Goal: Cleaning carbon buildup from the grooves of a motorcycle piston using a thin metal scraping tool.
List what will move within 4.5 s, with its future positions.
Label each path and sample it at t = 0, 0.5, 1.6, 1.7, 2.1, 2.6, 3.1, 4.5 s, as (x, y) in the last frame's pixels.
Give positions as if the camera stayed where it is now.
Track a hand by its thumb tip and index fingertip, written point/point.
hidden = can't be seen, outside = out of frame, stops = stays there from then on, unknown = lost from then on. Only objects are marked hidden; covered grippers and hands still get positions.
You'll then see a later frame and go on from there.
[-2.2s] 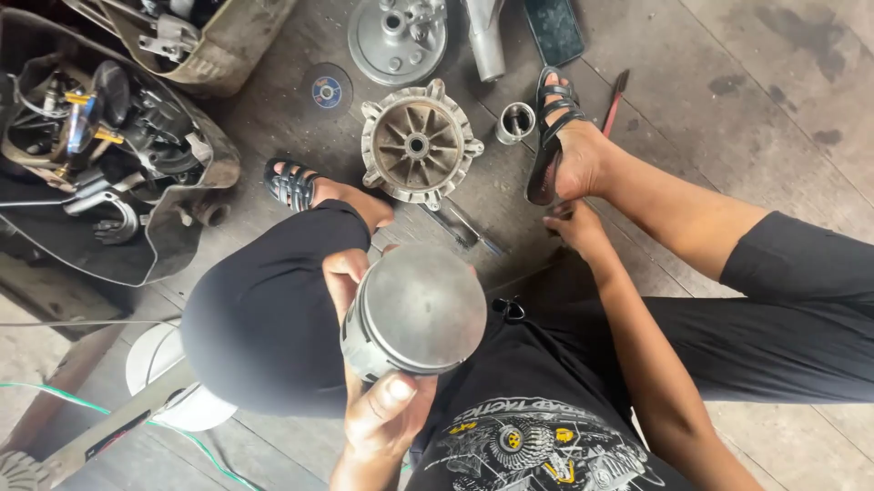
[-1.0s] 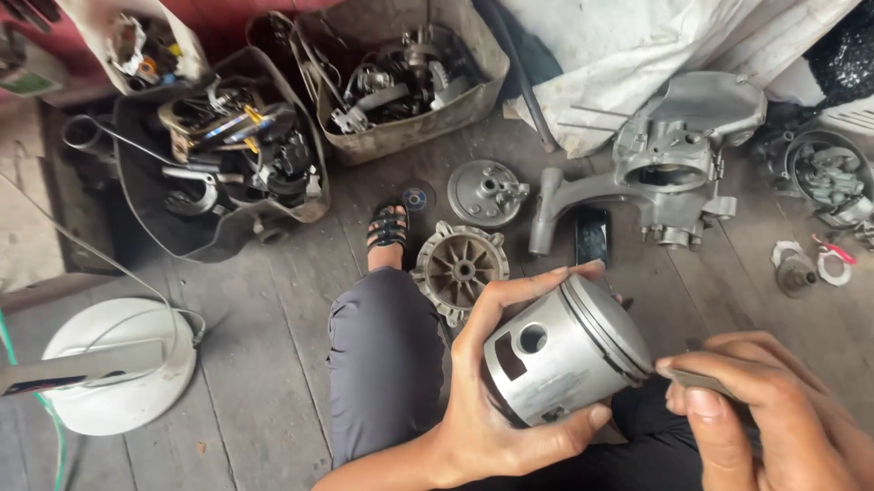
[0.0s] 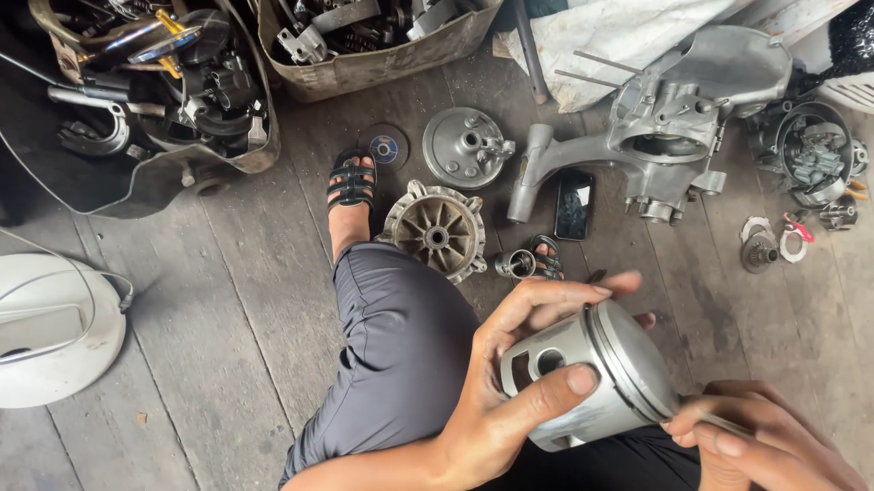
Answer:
silver motorcycle piston: (590, 378) (612, 390) (579, 369) (577, 371) (572, 365) (590, 372) (587, 365) (567, 358)
thin flat metal scraper blade: (718, 424) (744, 420) (707, 392) (691, 392) (695, 391) (726, 396) (740, 405) (688, 393)
left hand: (589, 384)/(602, 303) (617, 424)/(634, 292) (573, 350)/(600, 281) (573, 350)/(597, 287) (565, 340)/(580, 283) (566, 339)/(577, 286) (571, 337)/(585, 284) (559, 338)/(578, 286)
right hand: (721, 435)/(700, 426) (698, 436)/(695, 380) (655, 397)/(676, 352) (691, 383)/(687, 348) (698, 382)/(708, 351) (734, 367)/(726, 347) (751, 385)/(748, 367) (703, 375)/(710, 366)

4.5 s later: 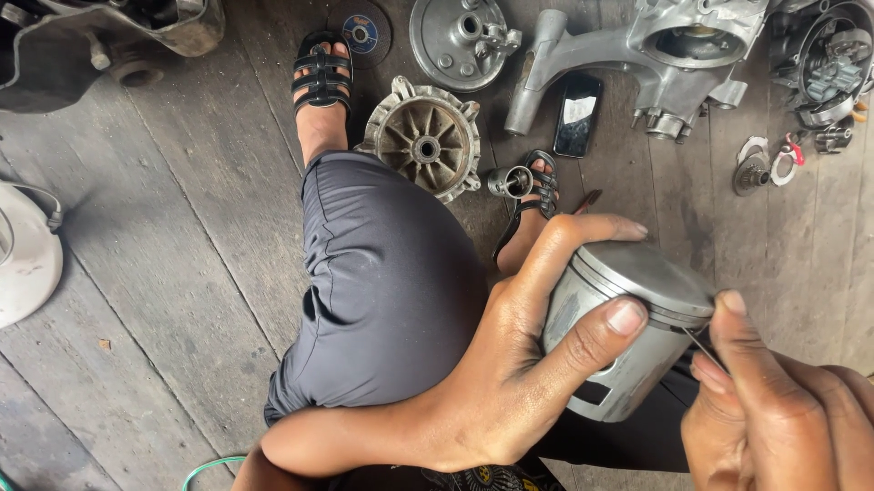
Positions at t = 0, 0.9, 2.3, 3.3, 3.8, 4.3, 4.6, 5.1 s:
silver motorcycle piston: (625, 331) (617, 329) (611, 345) (633, 362) (651, 397) (653, 408) (645, 400) (643, 376)
thin flat metal scraper blade: (705, 349) (691, 358) (700, 378) (845, 400) (785, 300) (768, 289) (757, 282) (830, 280)
left hand: (630, 310)/(637, 236) (632, 320)/(637, 247) (609, 312)/(637, 244) (628, 370)/(640, 211) (628, 380)/(619, 207) (650, 461)/(635, 217) (636, 451)/(646, 231) (628, 380)/(670, 269)
right hand: (723, 330)/(737, 323) (693, 343)/(727, 327) (708, 360)/(724, 345) (737, 419)/(758, 321) (714, 462)/(765, 287) outside/(734, 289) (723, 482)/(732, 283) (863, 300)/(851, 238)

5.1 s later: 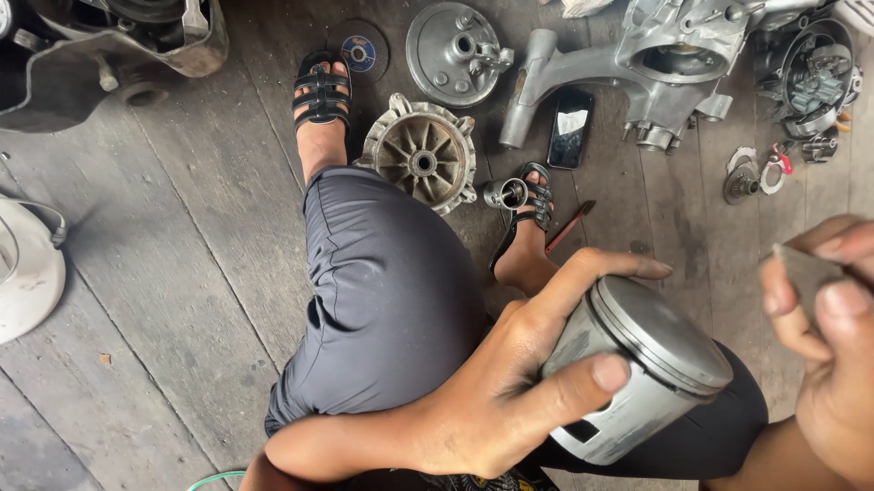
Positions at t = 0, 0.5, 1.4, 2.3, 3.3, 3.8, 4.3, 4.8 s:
silver motorcycle piston: (635, 371) (636, 352) (625, 326) (620, 324) (610, 318) stops
thin flat metal scraper blade: (808, 281) (763, 307) (689, 349) (690, 345) (664, 320) (671, 321) stops
left hand: (621, 373)/(658, 271) (650, 355)/(669, 256) (647, 339)/(645, 244) (648, 403)/(633, 245) (638, 380)/(610, 240) (636, 382)/(611, 238) (633, 381)/(613, 239) (629, 380)/(612, 241)

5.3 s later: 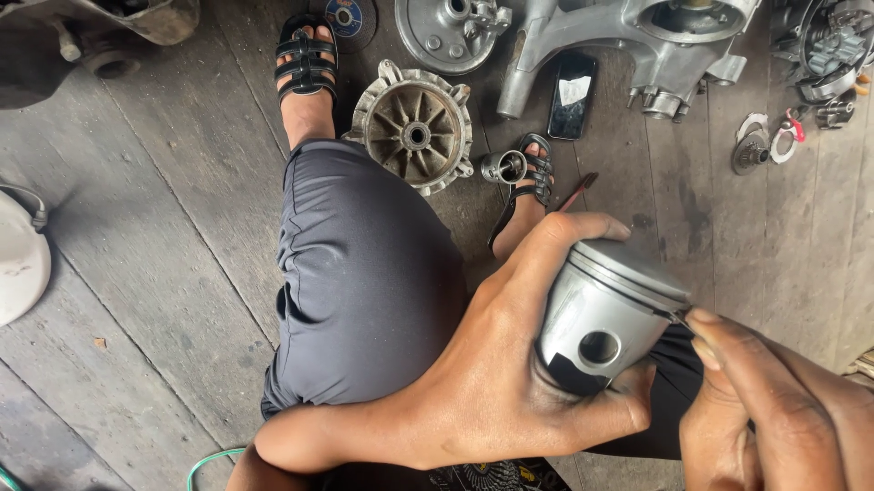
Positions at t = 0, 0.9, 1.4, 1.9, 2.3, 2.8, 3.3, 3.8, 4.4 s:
silver motorcycle piston: (612, 315) (609, 320) (609, 318) (624, 333) (636, 361) (640, 372) (642, 340) (634, 341) (630, 325)
thin flat metal scraper blade: (684, 325) (691, 339) (695, 333) (753, 362) (800, 386) (750, 417) (680, 368) (674, 361) (661, 336)
left hand: (629, 389)/(616, 233) (637, 418)/(615, 242) (635, 412)/(612, 241) (643, 424)/(649, 266) (648, 434)/(664, 282) (652, 422)/(657, 292) (658, 409)/(687, 266) (657, 409)/(660, 256) (654, 385)/(657, 245)
right hand: (703, 321)/(724, 328) (726, 340)/(714, 345) (688, 377)/(723, 338) unknown

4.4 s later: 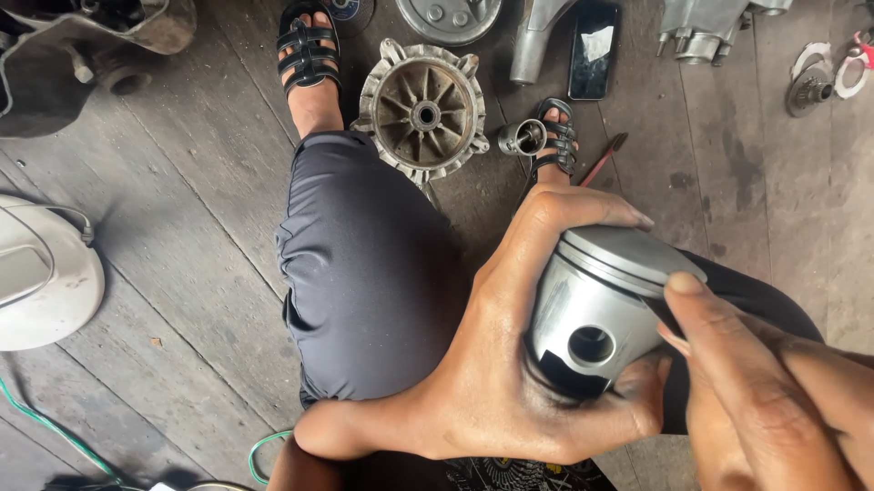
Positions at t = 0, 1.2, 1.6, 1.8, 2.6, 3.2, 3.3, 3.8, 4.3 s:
silver motorcycle piston: (610, 310) (597, 307) (594, 307) (597, 307) (622, 375) (645, 373) (655, 369) (659, 364) (639, 355)
thin flat metal scraper blade: (665, 318) (660, 307) (651, 300) (648, 296) hidden hidden hidden (787, 443) (738, 377)
left hand: (641, 372)/(633, 222) (630, 366)/(613, 223) (635, 356)/(604, 219) (638, 354)/(602, 217) (650, 442)/(600, 242) (682, 467)/(586, 263) (687, 474)/(589, 258) outside/(663, 245) (644, 389)/(610, 237)
right hand: (685, 393)/(675, 298) (690, 353)/(671, 288) (694, 336)/(663, 267) (696, 342)/(659, 268) unknown

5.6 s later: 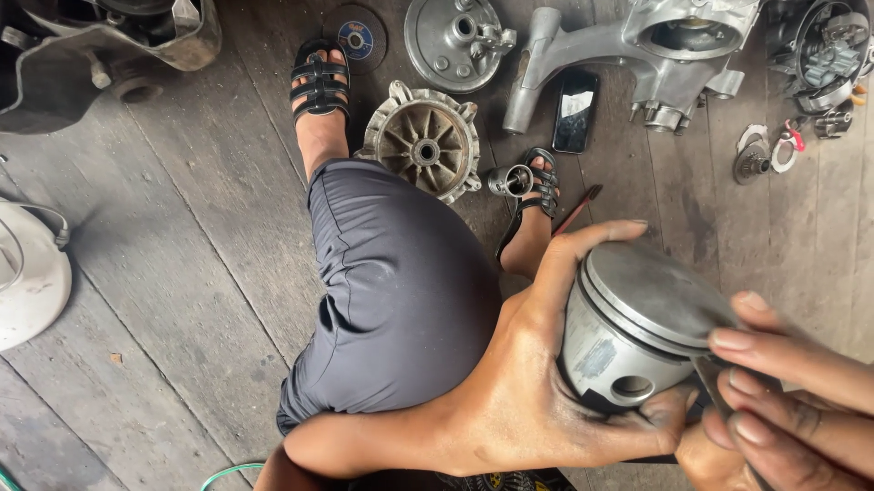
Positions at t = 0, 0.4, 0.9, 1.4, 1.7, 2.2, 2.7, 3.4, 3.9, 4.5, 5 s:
silver motorcycle piston: (645, 327) (637, 327) (633, 330) (630, 330) (633, 334) (629, 333) (626, 332) (616, 319) (610, 314) (627, 346) (635, 370)
thin flat metal scraper blade: (718, 396) (715, 403) (700, 407) (715, 406) (709, 403) (687, 403) (694, 408) (676, 397) (686, 388) (745, 409) hidden
left hand: (672, 404)/(629, 228) (663, 397)/(624, 229) (654, 401)/(615, 240) (662, 405)/(621, 241) (666, 403)/(627, 247) (654, 405)/(606, 249) (661, 401)/(605, 247) (653, 385)/(588, 240) (656, 371)/(571, 238) (664, 418)/(613, 246) (622, 377)/(606, 247)
right hand: (752, 431)/(741, 385) (749, 430)/(726, 374) (732, 427)/(722, 372) (752, 425)/(727, 381) (764, 415)/(742, 377) (722, 432)/(700, 377) (723, 427)/(723, 396) (697, 411)/(686, 375) (701, 400)/(697, 371) (775, 383)/(790, 379) (730, 427)/(770, 447)

